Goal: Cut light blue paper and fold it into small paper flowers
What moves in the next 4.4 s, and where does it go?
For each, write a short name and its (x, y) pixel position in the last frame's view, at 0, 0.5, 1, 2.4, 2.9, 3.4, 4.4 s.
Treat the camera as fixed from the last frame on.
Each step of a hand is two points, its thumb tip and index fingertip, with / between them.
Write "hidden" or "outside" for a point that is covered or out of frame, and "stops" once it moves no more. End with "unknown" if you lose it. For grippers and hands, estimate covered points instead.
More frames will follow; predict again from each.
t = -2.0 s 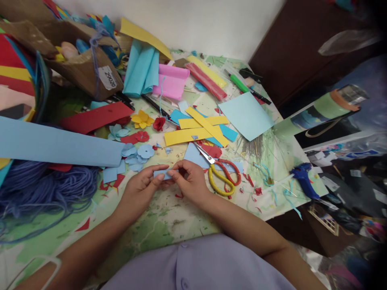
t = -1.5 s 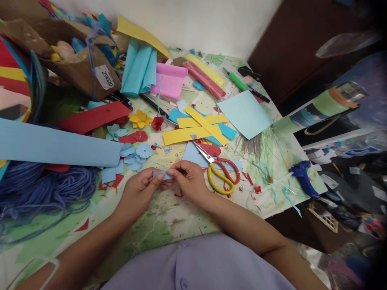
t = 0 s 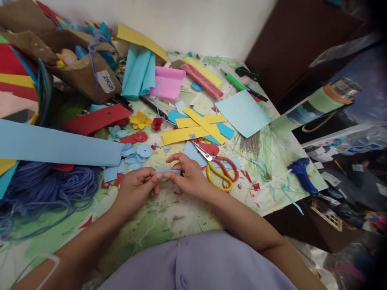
small light blue paper piece: (167, 172) (140, 154) (160, 168) (161, 170) (158, 169) (165, 172) (164, 171)
left hand: (164, 175)/(158, 190) (141, 160)/(138, 172) (161, 170)/(161, 177) (167, 174)/(164, 175) (163, 171)/(160, 160) (165, 175)/(161, 158) (168, 178)/(159, 156)
right hand: (165, 173)/(167, 163) (183, 154)/(185, 151) (168, 170)/(176, 181) (162, 173)/(169, 175) (165, 174)/(165, 177) (166, 169)/(170, 172) (166, 170)/(170, 173)

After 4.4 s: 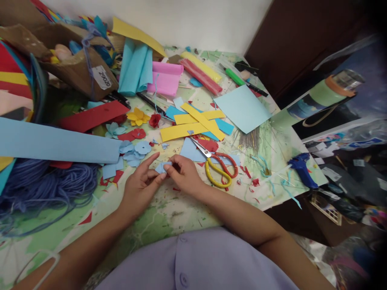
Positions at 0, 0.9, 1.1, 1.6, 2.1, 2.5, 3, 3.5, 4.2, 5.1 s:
small light blue paper piece: (162, 168) (162, 168) (163, 169) (164, 167) (164, 166) (167, 161) (159, 163) (159, 166) (162, 166) (163, 168)
left hand: (166, 175)/(158, 153) (166, 174)/(157, 153) (166, 175)/(157, 152) (165, 173)/(164, 180) (164, 172)/(162, 179) (161, 168)/(163, 167) (157, 168)/(156, 171) (159, 169)/(159, 170) (165, 174)/(165, 173) (164, 173)/(165, 178)
right hand: (164, 166)/(169, 169) (165, 166)/(169, 169) (164, 167)/(164, 168) (164, 168)/(171, 173) (168, 163)/(181, 174) (168, 161)/(177, 173) (164, 175)/(156, 164) (163, 172)/(160, 172) (165, 167)/(167, 168) (163, 168)/(170, 162)

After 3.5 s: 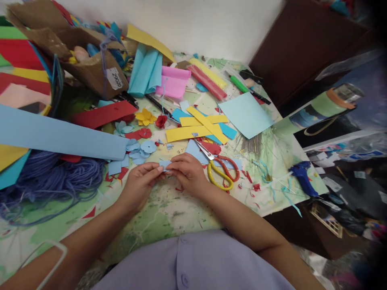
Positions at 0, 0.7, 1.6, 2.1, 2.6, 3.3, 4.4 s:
left hand: (165, 167)/(164, 169) (169, 173)/(170, 172) (169, 172)/(169, 177) (164, 163)/(169, 168) (162, 164)/(162, 165) (167, 171)/(168, 169) (166, 173)/(167, 173)
right hand: (168, 170)/(165, 171) (170, 167)/(172, 167) (168, 167)/(175, 162) (177, 166)/(170, 170) (167, 173)/(162, 167) (173, 165)/(172, 169) (167, 171)/(167, 162)

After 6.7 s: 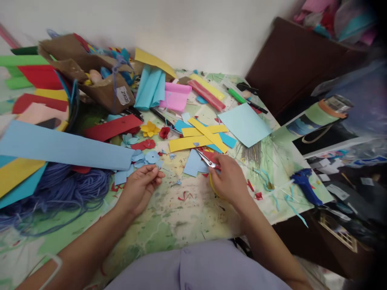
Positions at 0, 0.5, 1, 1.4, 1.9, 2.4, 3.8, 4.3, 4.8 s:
small light blue paper piece: (159, 165) (153, 161) (153, 163) (155, 166) (156, 167) (159, 169) (162, 172) stops
scissors with red and yellow handles: (214, 168) (217, 164) (185, 178) (180, 180) (180, 182) (182, 186) (185, 185) (187, 186) (187, 188)
left hand: (159, 169)/(157, 168) (153, 166)/(150, 164) (156, 167)/(152, 166) (159, 169)/(155, 169) (161, 171)/(158, 173) (162, 173)/(160, 172) (163, 174)/(160, 171) (166, 177)/(162, 175) (165, 176)/(163, 176)
right hand: (211, 168)/(212, 162) (224, 176)/(224, 160) (183, 189)/(187, 166) (173, 194)/(180, 169) (176, 197)/(177, 173) (176, 198)/(179, 178) (182, 199)/(183, 177) stops

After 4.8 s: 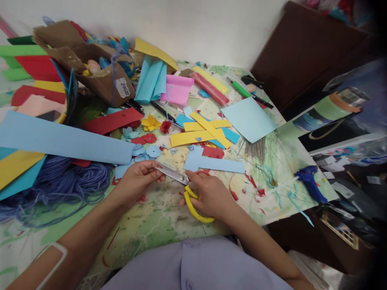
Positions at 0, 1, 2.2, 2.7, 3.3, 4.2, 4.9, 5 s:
small light blue paper piece: (163, 169) (160, 161) (159, 164) (159, 165) (160, 166) (161, 163) (156, 163) (156, 163)
scissors with red and yellow handles: (189, 184) (187, 179) (185, 183) (185, 183) (188, 184) (199, 173) (185, 180) (185, 180)
left hand: (166, 171)/(164, 171) (163, 165)/(161, 161) (164, 168)/(158, 166) (164, 169)/(159, 166) (165, 170)/(161, 167) (163, 164)/(161, 158) (158, 166)/(154, 158) (157, 166)/(155, 158)
right hand: (185, 196)/(184, 174) (184, 191)/(186, 169) (178, 198)/(182, 171) (175, 200)/(182, 171) (185, 197)/(185, 171) (195, 183)/(198, 161) (182, 191)/(185, 168) (182, 191)/(185, 168)

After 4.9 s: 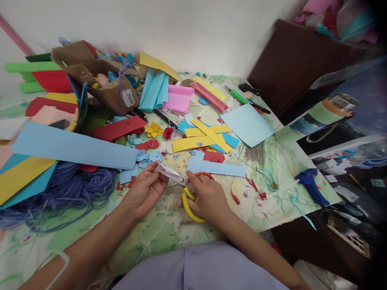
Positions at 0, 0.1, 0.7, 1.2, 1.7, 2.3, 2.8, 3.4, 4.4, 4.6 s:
small light blue paper piece: (160, 168) (159, 168) (160, 167) (160, 167) (161, 164) (159, 171) (155, 170) (179, 183) (174, 177) (173, 176)
scissors with red and yellow handles: (187, 184) (187, 185) (188, 184) (188, 184) (193, 181) (187, 187) (185, 190) (235, 159) stops
left hand: (161, 170)/(158, 163) (161, 170)/(158, 162) (162, 169)/(160, 165) (162, 170)/(161, 166) (162, 169)/(161, 166) (161, 173)/(159, 170) (160, 171)/(157, 168) (180, 183)/(180, 178) (173, 178)/(171, 177) (174, 177)/(171, 178)
right hand: (185, 195)/(187, 172) (185, 195)/(187, 172) (185, 195)/(187, 172) (185, 195)/(187, 174) (190, 192)/(193, 174) (184, 200)/(188, 175) (179, 203)/(184, 175) (232, 162)/(236, 159) (175, 173)/(169, 174) (178, 172)/(173, 174)

